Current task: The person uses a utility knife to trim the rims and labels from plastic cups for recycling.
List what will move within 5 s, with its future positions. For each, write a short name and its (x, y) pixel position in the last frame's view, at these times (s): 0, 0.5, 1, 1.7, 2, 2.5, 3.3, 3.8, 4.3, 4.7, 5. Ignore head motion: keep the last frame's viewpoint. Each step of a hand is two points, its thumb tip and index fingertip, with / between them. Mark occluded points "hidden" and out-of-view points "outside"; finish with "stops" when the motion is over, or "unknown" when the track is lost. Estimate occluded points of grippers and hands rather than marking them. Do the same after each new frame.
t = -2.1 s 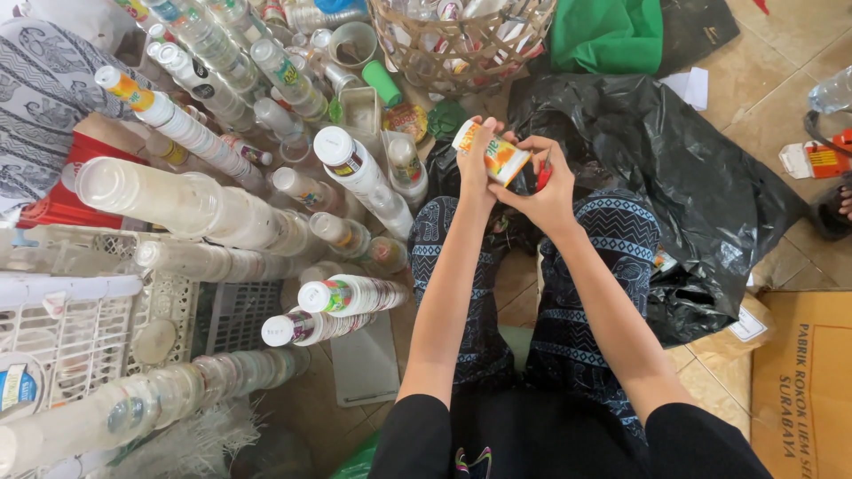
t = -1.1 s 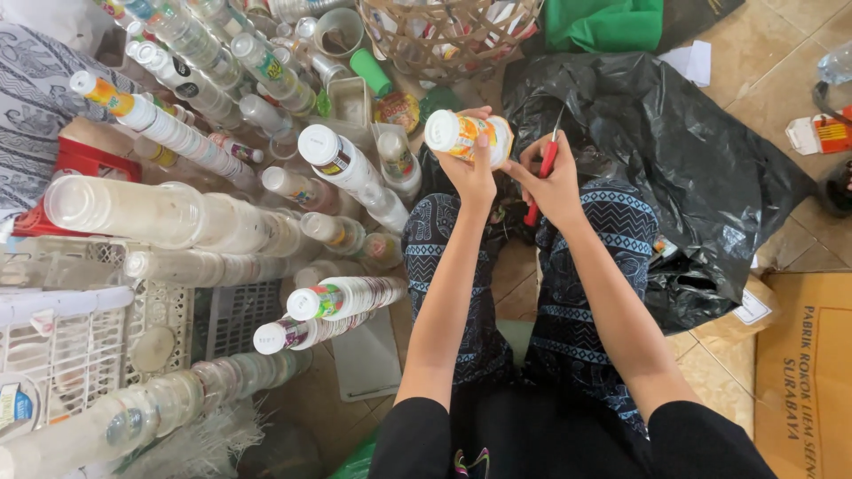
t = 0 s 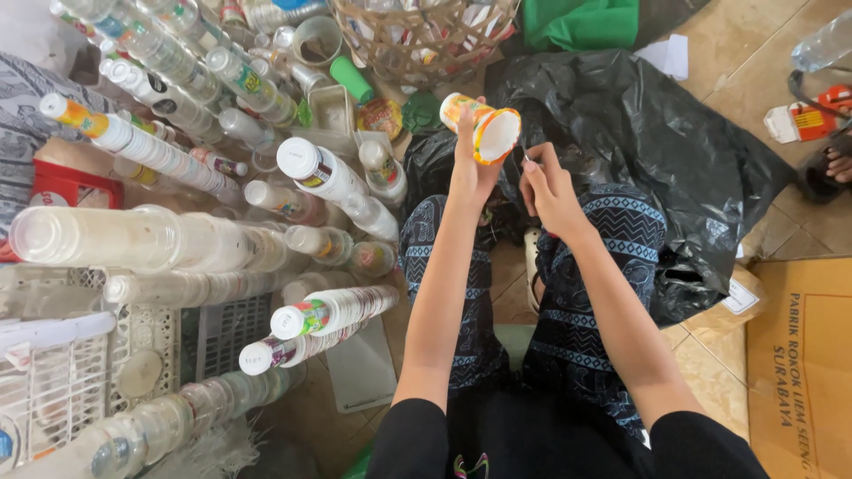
white plastic cup with orange label: (481, 125) (469, 116) (480, 122) (451, 124) (447, 129) (454, 139) (458, 131) (450, 138) (452, 142) (453, 128) (442, 126)
red utility knife: (535, 173) (518, 174) (526, 167) (505, 189) (508, 186) (521, 177) (523, 171) (512, 182) (519, 168) (519, 166) (509, 174)
left hand: (461, 113)/(484, 99) (462, 125)/(455, 77) (452, 104)/(465, 86) (397, 116)/(438, 78) (404, 112)/(432, 81) (437, 116)/(444, 103) (426, 122)/(447, 104) (423, 116)/(438, 105) (427, 119)/(445, 123) (420, 121)/(445, 103) (416, 115)/(431, 97)
right hand: (528, 160)/(525, 165) (508, 171)/(505, 157) (506, 166)/(514, 149) (482, 192)/(486, 169) (486, 189)/(498, 162) (493, 178)/(508, 162) (497, 173)/(505, 162) (490, 183)/(492, 178) (492, 172)/(506, 156) (496, 167)/(499, 164) (499, 170)/(493, 178)

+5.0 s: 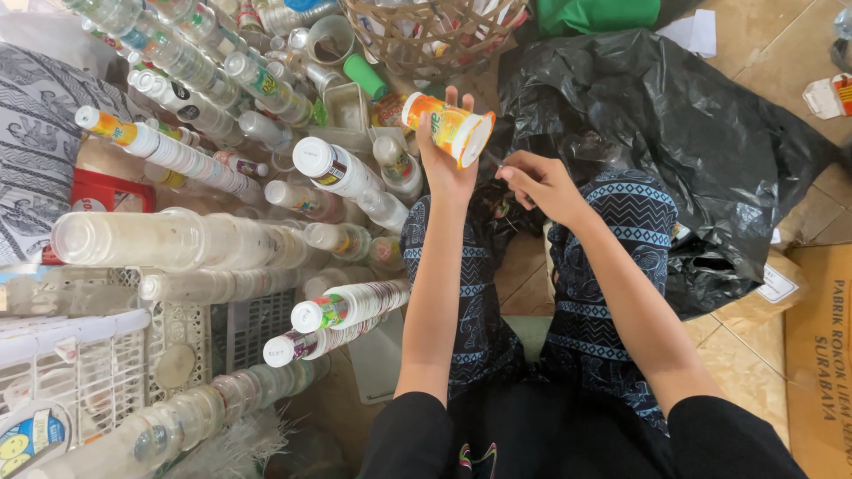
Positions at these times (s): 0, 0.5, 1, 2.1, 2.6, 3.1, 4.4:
red utility knife: (516, 173) (514, 173) (519, 170) (506, 182) (513, 174) (515, 178) (545, 143)
left hand: (422, 117)/(436, 98) (434, 122)/(434, 112) (431, 119)/(447, 117) (429, 122)/(439, 119) (430, 125)/(440, 125) (428, 123)/(438, 119) (479, 119)/(443, 102)
right hand: (506, 169)/(501, 177) (489, 179)/(498, 164) (489, 175)/(501, 157) (484, 186)/(489, 179) (486, 179)/(497, 161) (490, 186)/(497, 169) (537, 135)/(526, 138)

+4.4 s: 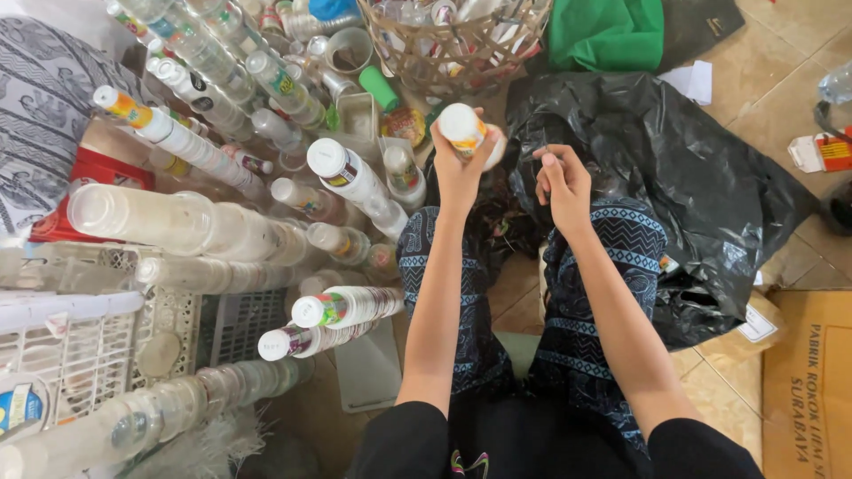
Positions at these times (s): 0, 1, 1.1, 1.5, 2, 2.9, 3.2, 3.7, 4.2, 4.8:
white plastic cup with orange label: (470, 134) (478, 166) (483, 178) (488, 177) (469, 173) (450, 183) (440, 184) (444, 189) (464, 192) (468, 192)
red utility knife: (554, 162) (533, 202) (533, 206) (547, 206) (551, 211) (526, 201) (524, 203) (529, 203) (535, 191) (544, 200)
left hand: (494, 133)/(460, 114) (503, 168)/(472, 139) (514, 186)/(472, 137) (486, 196)/(485, 140) (456, 180)/(444, 129) (467, 167)/(429, 154) (454, 165)/(416, 154) (458, 171)/(422, 162) (486, 177)/(447, 164) (492, 186)/(456, 163)
right hand: (547, 154)/(536, 156) (531, 193)/(524, 157) (533, 195)/(523, 161) (530, 203)/(527, 194) (526, 212)/(529, 191) (510, 198)/(503, 181) (499, 202)/(498, 181) (506, 203)/(505, 182) (522, 190)/(514, 175) (532, 197)/(520, 183)

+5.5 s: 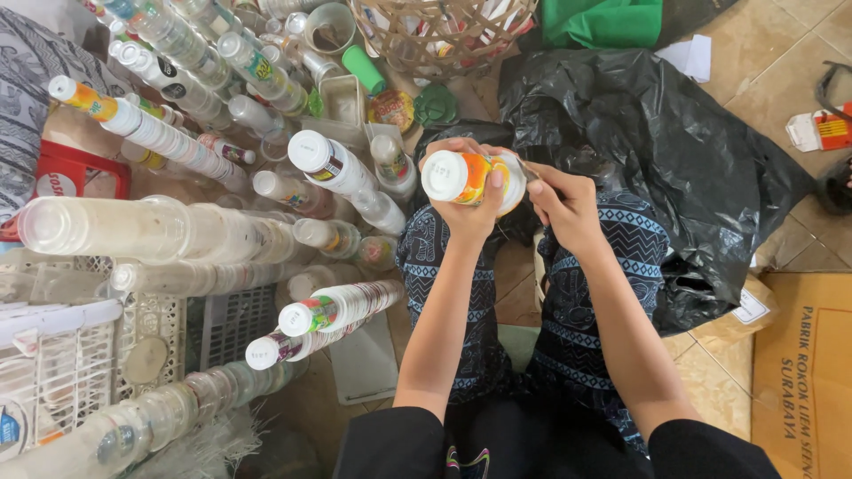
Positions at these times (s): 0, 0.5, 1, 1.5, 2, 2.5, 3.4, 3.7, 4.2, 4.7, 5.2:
white plastic cup with orange label: (473, 178) (467, 163) (455, 176) (457, 182) (457, 178) (472, 175) (457, 157) (438, 165) (445, 169) (434, 165) (437, 163)
red utility knife: (543, 186) (540, 190) (521, 197) (521, 191) (525, 200) (535, 205) (535, 190) (518, 197) (525, 196) (552, 172) (518, 146)
left hand: (501, 169)/(458, 146) (486, 164)/(430, 138) (478, 163)/(425, 140) (477, 167)/(436, 147) (474, 162)/(434, 140) (492, 161)/(452, 137) (477, 148)/(446, 113) (454, 144)/(447, 143) (459, 144)/(447, 144) (443, 141)/(442, 144) (460, 145)/(443, 144)
right hand: (532, 180)/(519, 164) (531, 189)/(540, 139) (514, 197)/(511, 149) (515, 185)/(516, 206) (522, 190)/(522, 214) (532, 175)/(523, 201) (507, 178)/(500, 178) (493, 189)/(483, 185) (499, 183)/(493, 181) (525, 158)/(526, 157) (488, 147)/(485, 139)

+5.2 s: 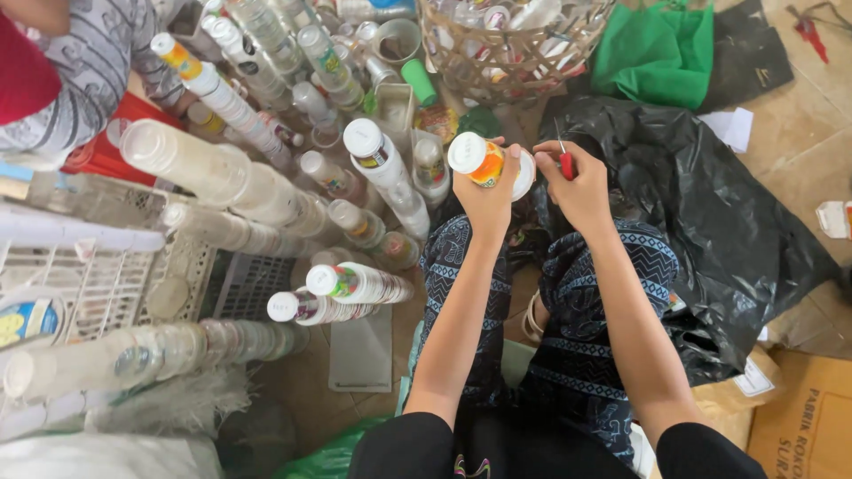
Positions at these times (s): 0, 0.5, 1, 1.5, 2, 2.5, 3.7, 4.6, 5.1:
white plastic cup with orange label: (490, 162) (496, 159) (502, 154) (511, 156) (515, 166) (497, 155) (495, 151) (498, 152) (500, 161)
red utility knife: (567, 164) (564, 186) (574, 193) (580, 201) (603, 180) (572, 190) (557, 205) (556, 194) (557, 191)
left hand: (515, 150)/(499, 146) (519, 150)/(487, 131) (527, 140)/(494, 133) (531, 144)/(503, 135) (539, 156)/(511, 141) (522, 145)/(493, 129) (484, 141)/(490, 137) (496, 141)/(487, 135) (503, 150)/(489, 140)
right hand: (539, 159)/(537, 152) (536, 178)/(541, 177) (541, 183)/(537, 180) (550, 189)/(547, 184) (577, 163)/(577, 161) (555, 178)/(550, 184) (522, 200)/(546, 200) (534, 182)/(552, 195) (541, 181)/(560, 198)

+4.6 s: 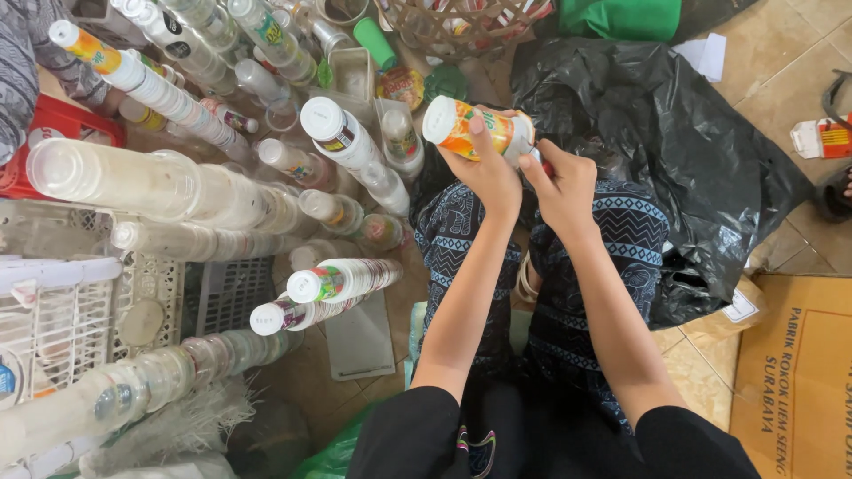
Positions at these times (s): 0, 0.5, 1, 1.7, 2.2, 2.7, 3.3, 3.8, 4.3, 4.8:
white plastic cup with orange label: (478, 130) (481, 140) (477, 139) (487, 140) (502, 146) (493, 132) (478, 140) (480, 152) (472, 150) (459, 153)
red utility knife: (546, 166) (546, 163) (546, 168) (551, 169) (559, 168) (555, 175) (538, 174) (545, 169) (540, 175) (529, 172)
left hand: (474, 119)/(463, 112) (483, 129)/(466, 117) (477, 125)/(462, 115) (488, 127)/(474, 115) (510, 138)/(494, 116) (506, 136)/(472, 109) (484, 125)/(454, 120) (487, 137)/(462, 135) (471, 136)/(450, 135) (456, 139)/(439, 137)
right hand: (521, 158)/(541, 167) (528, 155)/(549, 169) (528, 163)/(544, 175) (537, 162)/(544, 182) (555, 160)/(552, 186) (533, 167)/(540, 164) (518, 163)/(524, 162) (524, 154)/(543, 173) (516, 166)/(537, 179) (505, 166)/(526, 177)

